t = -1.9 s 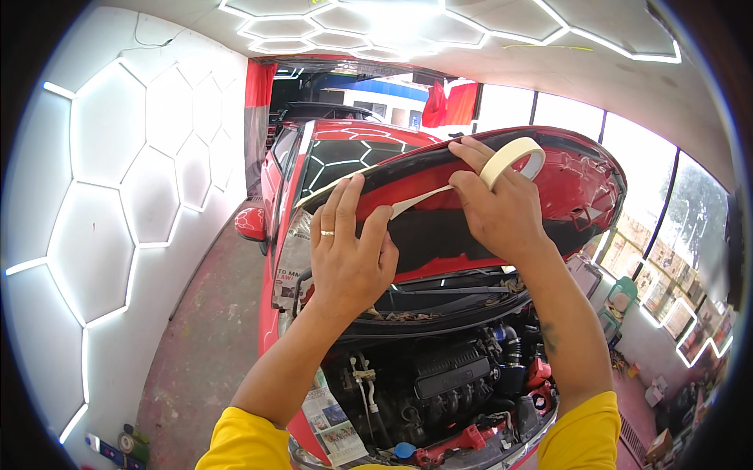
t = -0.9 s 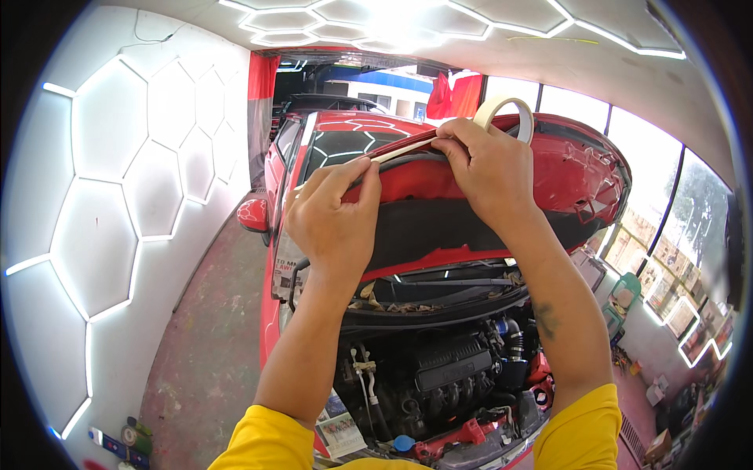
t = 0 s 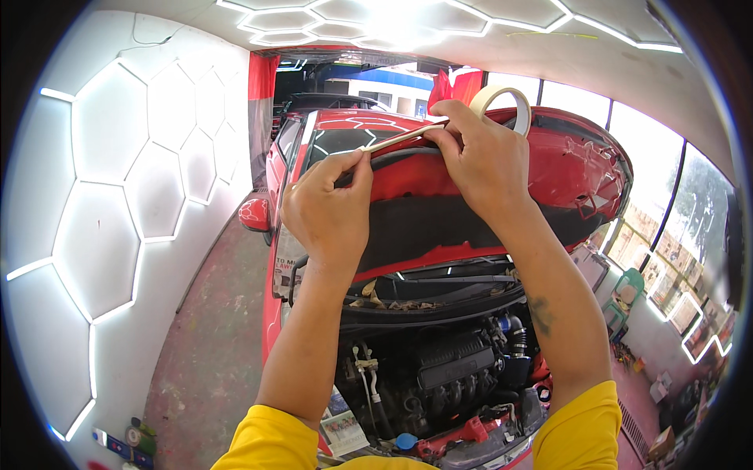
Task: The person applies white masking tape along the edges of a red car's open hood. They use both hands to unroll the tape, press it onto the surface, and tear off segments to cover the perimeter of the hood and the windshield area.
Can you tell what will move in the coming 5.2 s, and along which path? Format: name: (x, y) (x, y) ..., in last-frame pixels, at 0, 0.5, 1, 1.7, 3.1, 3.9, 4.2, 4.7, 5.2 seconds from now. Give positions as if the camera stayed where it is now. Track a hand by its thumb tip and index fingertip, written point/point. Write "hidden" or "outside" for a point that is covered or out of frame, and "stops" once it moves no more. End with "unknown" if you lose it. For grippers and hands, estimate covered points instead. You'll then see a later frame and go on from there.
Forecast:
roll of masking tape: (500, 112) (501, 110) (498, 111) (513, 116) (564, 145) (513, 328) (429, 427) (432, 447) (477, 341)
long strip of masking tape: (398, 139) (398, 138) (395, 139) (413, 133) hidden hidden (397, 138) (397, 138) hidden
left hand: (359, 159)/(356, 157) (358, 156)/(354, 155) (353, 163)/(337, 147) (383, 141)/(388, 112) (444, 120)/(471, 75) (269, 215)/(260, 250) (319, 173)/(305, 139) (348, 153)/(346, 139) (432, 370)/(432, 348)
right hand: (432, 129)/(438, 113) (427, 129)/(437, 106) (428, 131)/(437, 109) (438, 126)/(450, 104) (514, 146)/(517, 122) (486, 336)/(488, 347) (414, 430)/(422, 408) (423, 444)/(435, 424) (460, 366)/(463, 344)

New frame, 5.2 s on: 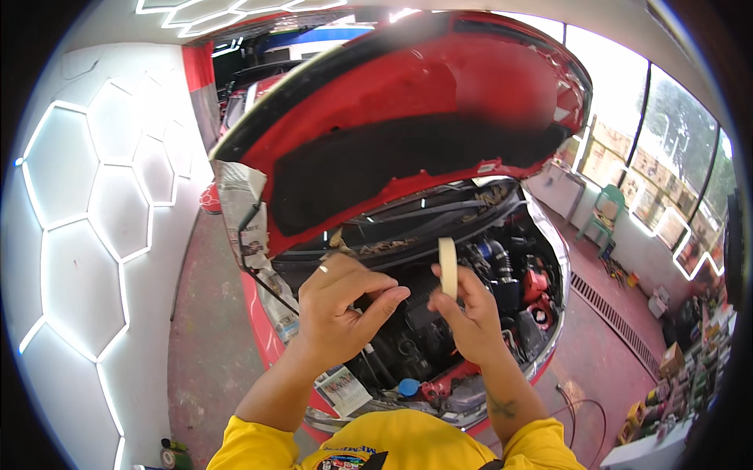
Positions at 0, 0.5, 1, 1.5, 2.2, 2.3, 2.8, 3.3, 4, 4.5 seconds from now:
roll of masking tape: (448, 268) (439, 267) (440, 282) (423, 312) (520, 222) (522, 221) (517, 231) (504, 218) (505, 31) (502, 45)
long strip of masking tape: hidden hidden hidden hidden (425, 219) (424, 219) (430, 224) (431, 259) (405, 79) (423, 87)
left hand: (398, 306)/(391, 281) (431, 309)/(425, 268) (430, 319)/(419, 286) (400, 310)/(401, 303) (354, 218)/(347, 218) (349, 220)/(341, 220) (357, 222)/(349, 223) (437, 213)/(427, 198) (339, 101)/(342, 93) (394, 88)/(405, 72)
right hand: (435, 298)/(435, 274) (427, 308)/(419, 272) (426, 320)/(420, 289) (415, 350)/(411, 324) (496, 218)/(493, 189) (497, 213)/(494, 184) (500, 213)/(499, 199) (439, 253)/(452, 197) (450, 49)/(446, 43) (447, 58)/(440, 46)

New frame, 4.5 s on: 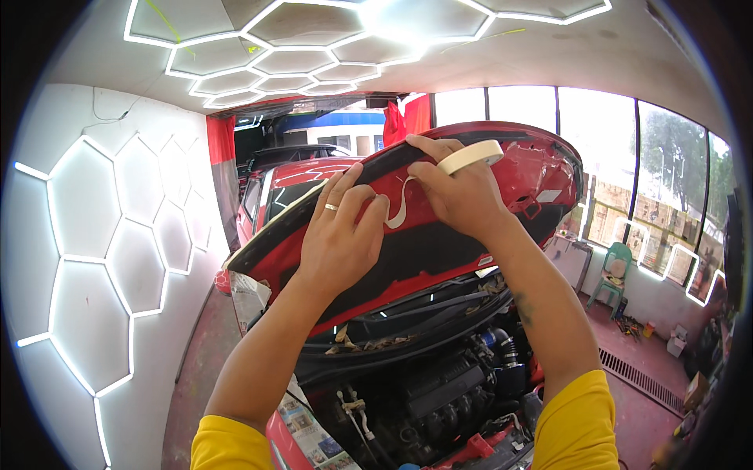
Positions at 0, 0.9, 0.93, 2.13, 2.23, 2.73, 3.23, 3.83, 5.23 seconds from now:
roll of masking tape: (472, 157) (462, 136) (464, 135) (470, 153) stops
long strip of masking tape: (401, 211) (407, 211) (406, 209) (373, 162) (375, 158) (375, 158) (375, 157) (373, 158) (406, 142)
left hand: (376, 214)/(384, 201) (366, 204)/(366, 197) (365, 203)/(364, 197) (323, 189)/(317, 186) (323, 186)/(318, 184) (325, 185)/(318, 185) (324, 183)/(317, 186) (320, 184)/(307, 197) (374, 150)/(367, 130)
right hand: (423, 178)/(416, 168) (410, 152)/(413, 144) (409, 153)/(413, 146) (419, 143)/(434, 151) (419, 141)/(434, 147) (416, 139)/(432, 147) stops

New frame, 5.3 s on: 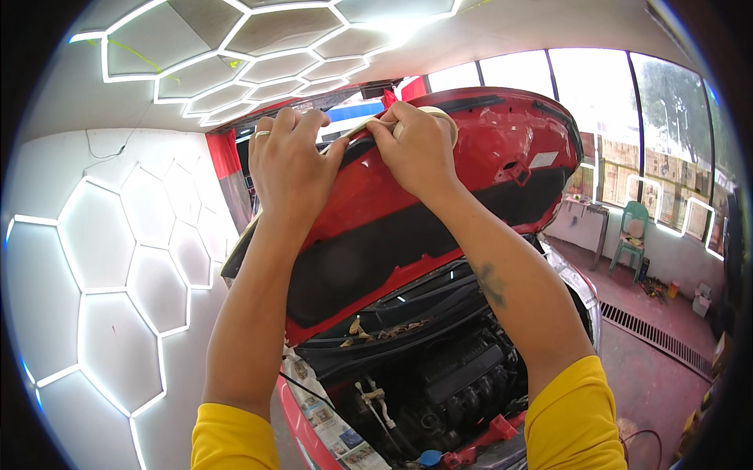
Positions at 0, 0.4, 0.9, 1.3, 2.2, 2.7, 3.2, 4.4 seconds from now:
roll of masking tape: (433, 126) (443, 123) (454, 117) (457, 117) (497, 140) (447, 137) (453, 142) (454, 141)
long strip of masking tape: (356, 130) (368, 122) (368, 123) (375, 117) (387, 110) (345, 139) stops
left hand: (337, 142)/(323, 122) (353, 129)/(342, 108) (357, 128)/(348, 108) (362, 123)/(354, 106) (369, 121)/(359, 96) (306, 178)/(300, 157) (315, 163)/(312, 152) (291, 193)/(285, 176)
right hand: (372, 125)/(388, 127) (370, 125)/(386, 124) (374, 123)/(393, 123) (384, 116)/(390, 118) (444, 126)/(448, 120) (377, 143)/(384, 125) (388, 144)/(395, 139) (395, 143)/(402, 139)

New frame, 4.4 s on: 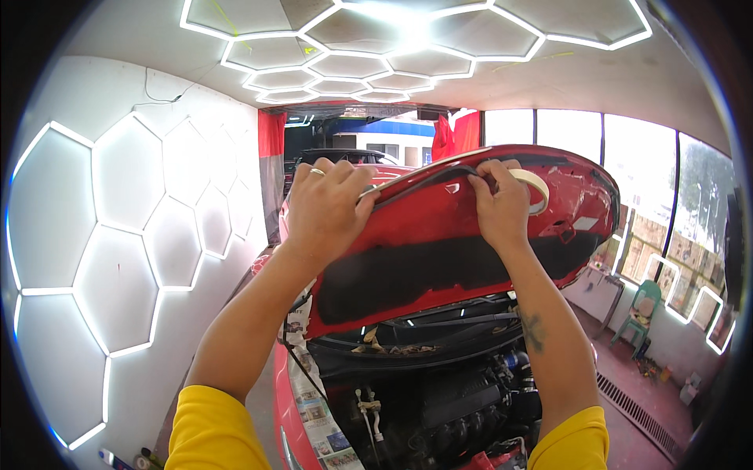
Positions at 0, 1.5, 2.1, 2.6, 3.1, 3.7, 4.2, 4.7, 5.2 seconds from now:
roll of masking tape: (526, 190) outside outside outside outside outside outside outside outside
left hand: (373, 193)/(374, 176) outside outside outside outside outside outside outside outside
right hand: (475, 177)/(482, 175) outside outside outside outside outside outside outside outside

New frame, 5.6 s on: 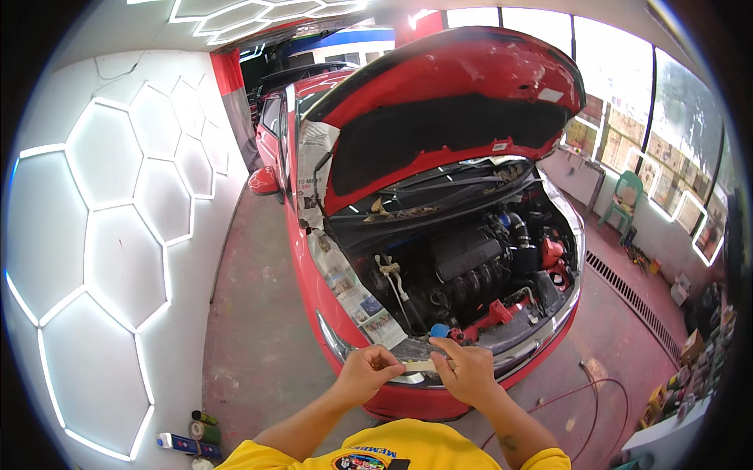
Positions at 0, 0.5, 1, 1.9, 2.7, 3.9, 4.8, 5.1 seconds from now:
roll of masking tape: (447, 364) (400, 197) (404, 147) (398, 116) (437, 214) (382, 227) (407, 256) (395, 258)
short piece of masking tape: (418, 365) (336, 222) (369, 141) (343, 126) hidden hidden hidden hidden
left hand: (403, 367)/(397, 366) (320, 222)/(314, 218) (324, 137)/(283, 100) (325, 128)/(284, 90) (275, 177)/(250, 163) (359, 248)/(347, 222) (395, 272)/(392, 249) (379, 261)/(377, 252)
right hand: (435, 356)/(434, 340) (363, 214)/(368, 197) (370, 143)/(373, 148) (335, 129)/(363, 135) (395, 226)/(405, 225) (381, 255)/(378, 245) (400, 281)/(398, 268) (386, 287)/(386, 269)

